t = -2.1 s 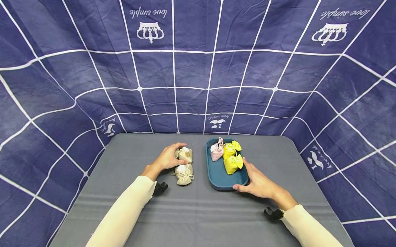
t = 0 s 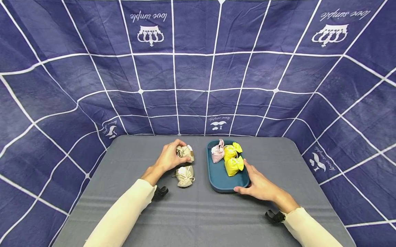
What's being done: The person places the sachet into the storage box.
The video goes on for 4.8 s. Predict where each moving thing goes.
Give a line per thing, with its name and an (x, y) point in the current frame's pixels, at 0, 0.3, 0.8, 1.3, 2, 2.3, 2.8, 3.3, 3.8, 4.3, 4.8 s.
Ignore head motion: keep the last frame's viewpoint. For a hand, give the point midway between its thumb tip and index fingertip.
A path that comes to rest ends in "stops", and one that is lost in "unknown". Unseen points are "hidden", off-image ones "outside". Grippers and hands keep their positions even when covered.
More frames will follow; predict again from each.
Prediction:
beige drawstring sachet: (185, 153) (186, 152) (188, 152) (192, 150) (197, 151) (201, 152) (205, 153) (213, 154) (219, 155) (220, 164) (219, 166)
left hand: (185, 154) (185, 153) (188, 152) (192, 151) (197, 148) (200, 150) (205, 151) (214, 152) (221, 154) (224, 157) (219, 160)

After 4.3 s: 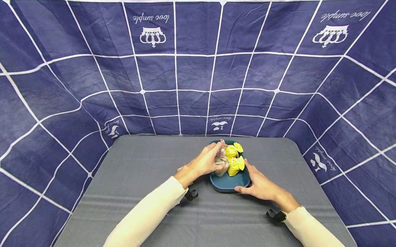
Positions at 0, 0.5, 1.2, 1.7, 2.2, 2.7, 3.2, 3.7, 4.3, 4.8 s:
left hand: (225, 157) (220, 159) (197, 170) (192, 179) (187, 182) (187, 183) (188, 183) (188, 183) (189, 183) (192, 180)

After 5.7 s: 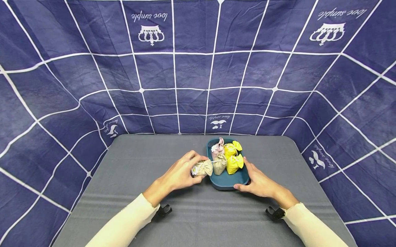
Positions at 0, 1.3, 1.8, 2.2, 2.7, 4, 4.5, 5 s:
beige drawstring sachet: (202, 168) (227, 169) (232, 168) (232, 168) (232, 177) stops
left hand: (204, 170) (230, 171) (234, 169) (234, 170) (232, 173) (211, 166) (199, 165) (187, 165)

